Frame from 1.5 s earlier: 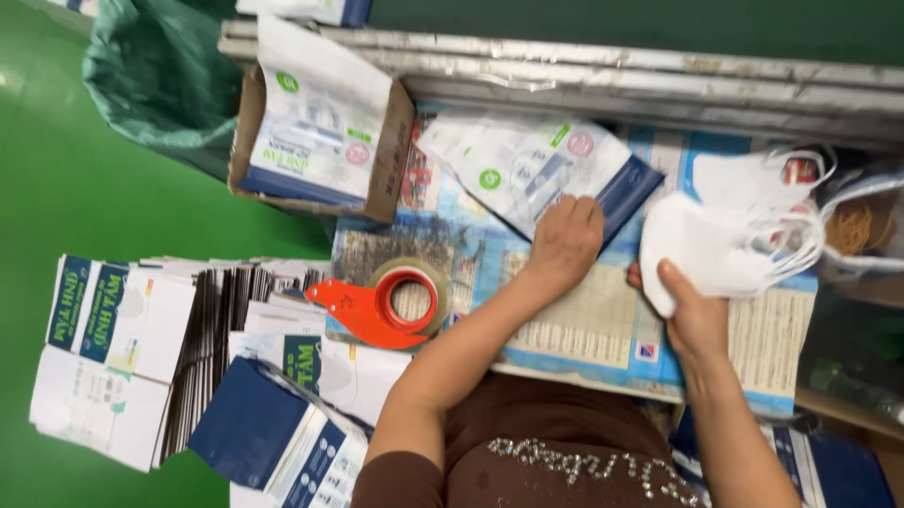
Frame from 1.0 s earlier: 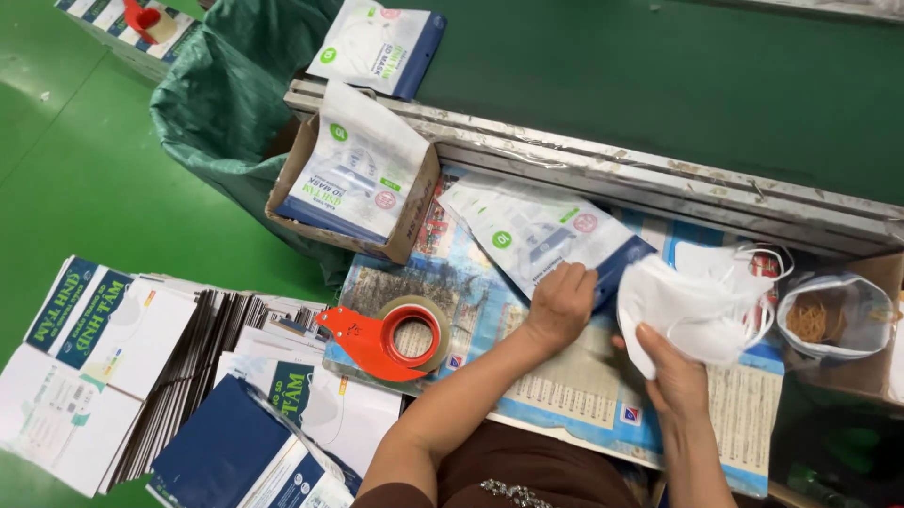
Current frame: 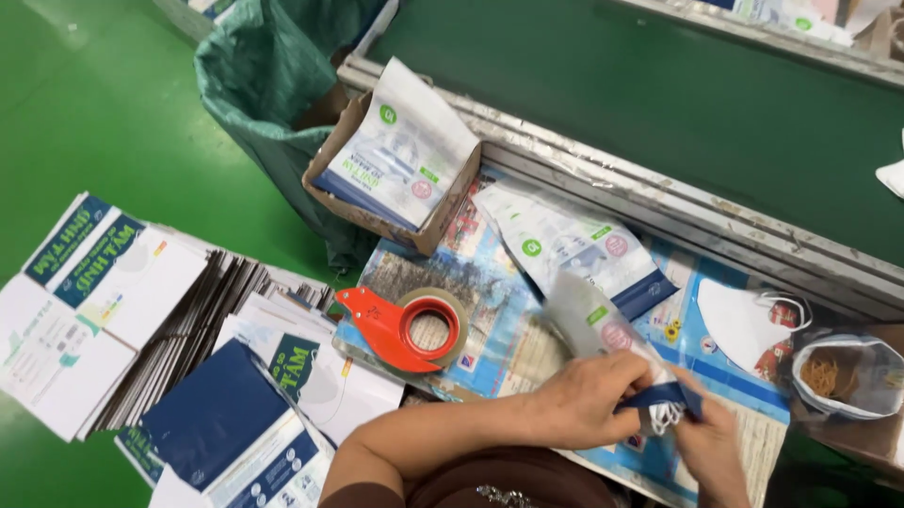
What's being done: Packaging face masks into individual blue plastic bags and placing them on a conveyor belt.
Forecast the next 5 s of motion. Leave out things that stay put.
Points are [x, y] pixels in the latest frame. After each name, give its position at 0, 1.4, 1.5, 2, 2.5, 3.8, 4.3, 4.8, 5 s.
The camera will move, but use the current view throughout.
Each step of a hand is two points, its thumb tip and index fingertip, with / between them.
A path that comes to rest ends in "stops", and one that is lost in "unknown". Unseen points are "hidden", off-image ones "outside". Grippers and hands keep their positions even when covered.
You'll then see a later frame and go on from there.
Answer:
blue and white mask bag: [610, 346] [644, 424] [640, 405] [667, 435] [619, 350] outside stops
left hand: [648, 426]/[651, 395] [663, 380]/[649, 372] [653, 358]/[647, 347] [674, 412]/[662, 397] [618, 291]/[613, 282] [643, 413]/[642, 406] stops
right hand: [648, 411]/[654, 396] [679, 439]/[689, 416] [701, 444]/[710, 423] [687, 425]/[684, 402] [757, 432]/[745, 432] [761, 191]/[787, 183] [765, 193]/[782, 185] [768, 194]/[783, 186] [768, 191]/[789, 181]

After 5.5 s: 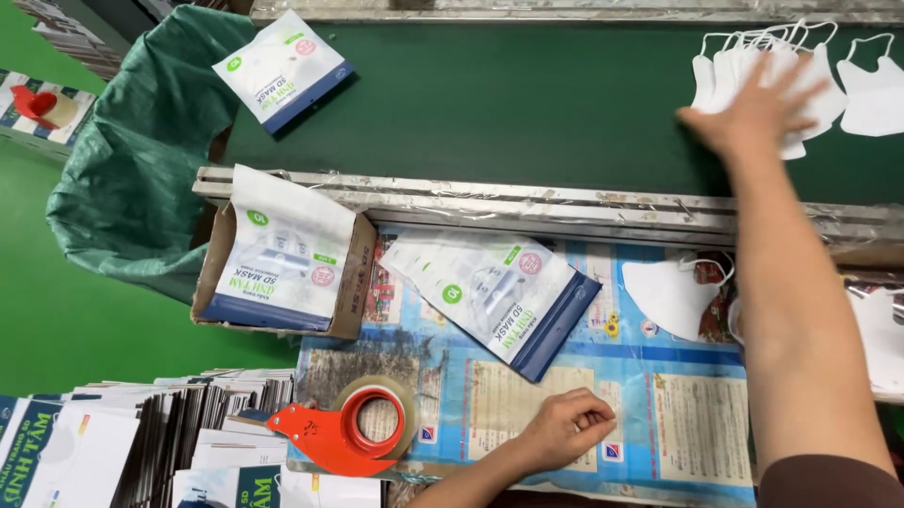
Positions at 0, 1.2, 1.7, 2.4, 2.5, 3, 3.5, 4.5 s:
stack of white face masks: [763, 87] [579, 422] [579, 448] [565, 440] [566, 448] [604, 430] [581, 496] [658, 375]
blue and white mask bag: [501, 296] [501, 296] [501, 296] [501, 296] [501, 296] [501, 296] [501, 296] [517, 308]
left hand: [609, 427]/[608, 420] [534, 439]/[541, 385] [566, 472]/[562, 425] [563, 483]/[565, 433] [560, 489]/[563, 427] [551, 476]/[566, 428] [558, 484]/[567, 447] [559, 354]/[561, 341]
right hand: [675, 123]/[758, 57] [601, 449]/[594, 407] [591, 479]/[591, 439] [570, 469]/[574, 415] [570, 466]/[580, 409] [608, 473]/[611, 423] [587, 478]/[579, 438] [630, 374]/[626, 355]

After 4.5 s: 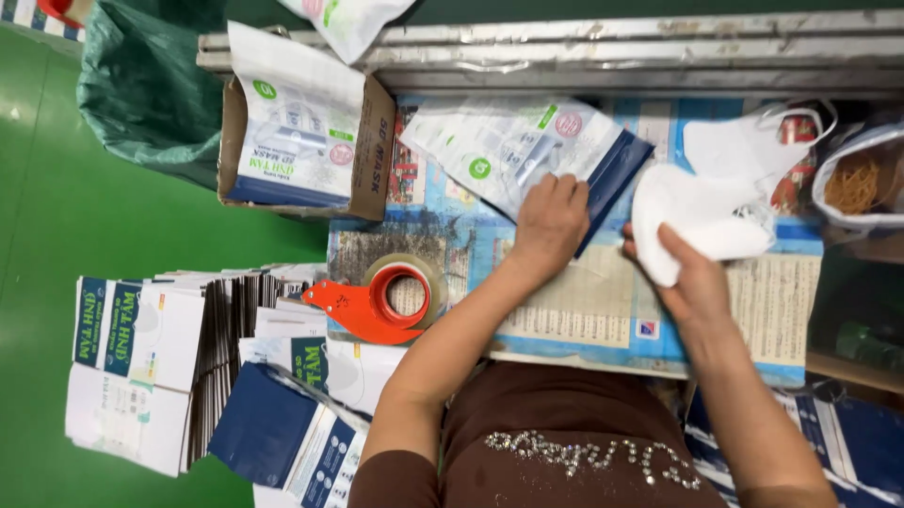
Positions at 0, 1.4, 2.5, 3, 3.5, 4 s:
stack of white face masks: [699, 223] [705, 247] hidden hidden hidden hidden
blue and white mask bag: [534, 159] [505, 227] [680, 363] [681, 354] [688, 289] [674, 164]
left hand: [581, 208]/[584, 193] [609, 264]/[587, 233] [674, 360]/[647, 341] [673, 314]/[663, 300] [641, 233]/[623, 233] [513, 89]/[513, 103]
right hand: [666, 227]/[665, 209] [632, 253]/[638, 219] [647, 302]/[666, 247] [649, 301]/[652, 295] [662, 290]/[665, 288] [694, 215]/[697, 205]

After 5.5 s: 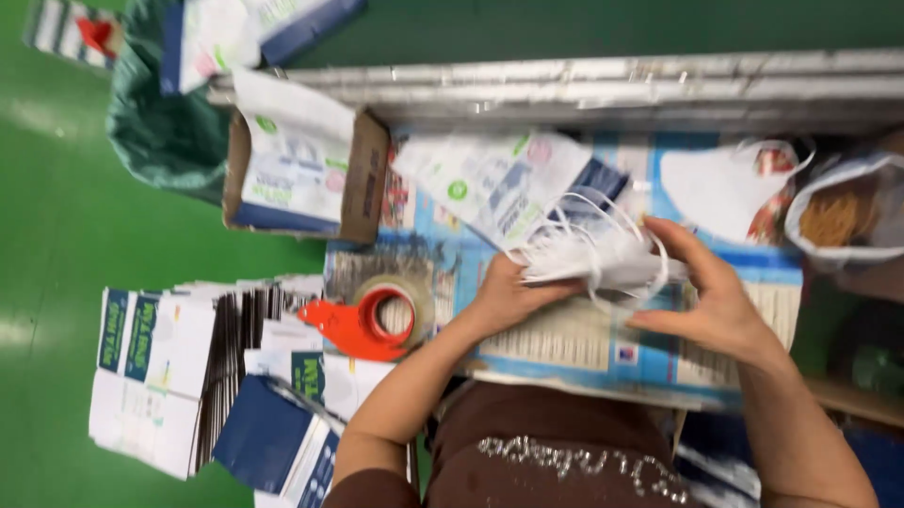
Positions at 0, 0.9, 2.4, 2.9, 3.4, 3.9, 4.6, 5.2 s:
stack of white face masks: [593, 258] [599, 359] [609, 254] [645, 327] hidden hidden hidden hidden
blue and white mask bag: [511, 186] [511, 186] [533, 170] [587, 258] [620, 339] [623, 356] [560, 250] outside
left hand: [576, 281]/[575, 247] [582, 359]/[593, 322] [546, 232]/[540, 227] [616, 330]/[607, 304] [632, 367]/[624, 300] [630, 346]/[631, 331] [514, 182]/[509, 177] [487, 218]/[484, 212]
right hand: [627, 313]/[646, 217] [611, 349]/[607, 303] [584, 271]/[584, 248] [602, 321]/[618, 279] [637, 358]/[627, 353] [640, 346]/[639, 334] [689, 282]/[681, 295] outside

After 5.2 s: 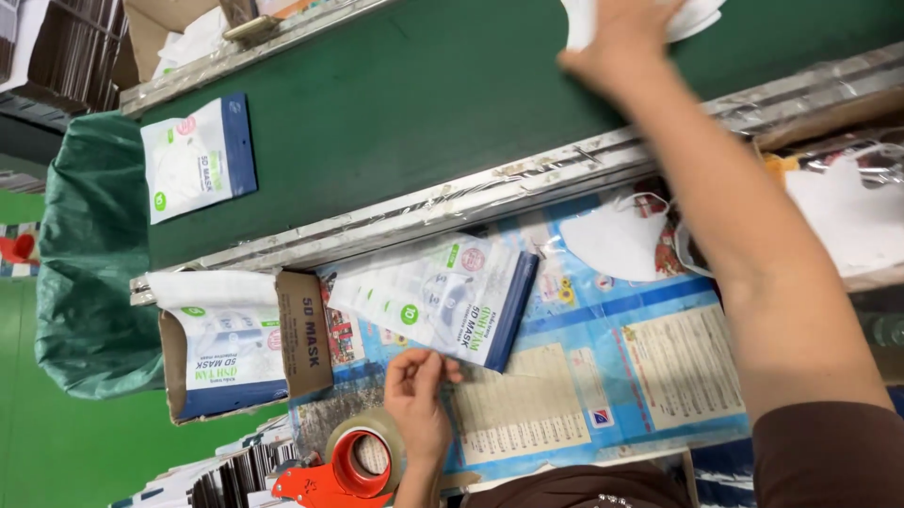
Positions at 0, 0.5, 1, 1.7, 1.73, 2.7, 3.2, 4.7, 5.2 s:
stack of white face masks: [643, 17] [546, 117] [539, 389] [586, 467] [587, 473] [591, 342] [579, 335] hidden hidden
blue and white mask bag: [445, 296] [445, 296] [445, 296] [445, 296] [445, 296] [432, 322] [447, 326] [560, 373] [577, 382]
left hand: [434, 359]/[429, 354] [474, 365]/[451, 324] [547, 410]/[526, 357] [580, 466]/[581, 428] [581, 469]/[584, 432] [499, 352]/[495, 342] [480, 354]/[474, 357] [550, 392]/[558, 365] [550, 402]/[543, 396]
right hand: [548, 81]/outside [577, 151]/[576, 124] [574, 398]/[560, 349] [592, 440]/[577, 394] [593, 442]/[573, 397] [561, 361]/[558, 329] [548, 355]/[543, 330] unknown

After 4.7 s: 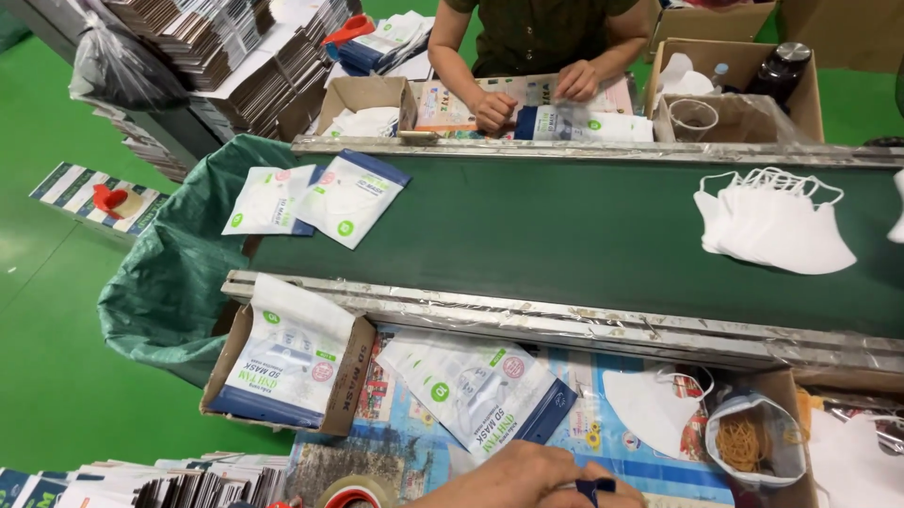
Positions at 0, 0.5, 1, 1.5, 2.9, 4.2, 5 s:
blue and white mask bag: [586, 490] outside outside outside [332, 230] stops
left hand: [578, 499]/[589, 480] outside outside outside/[559, 498] [573, 504]/[569, 500] stops

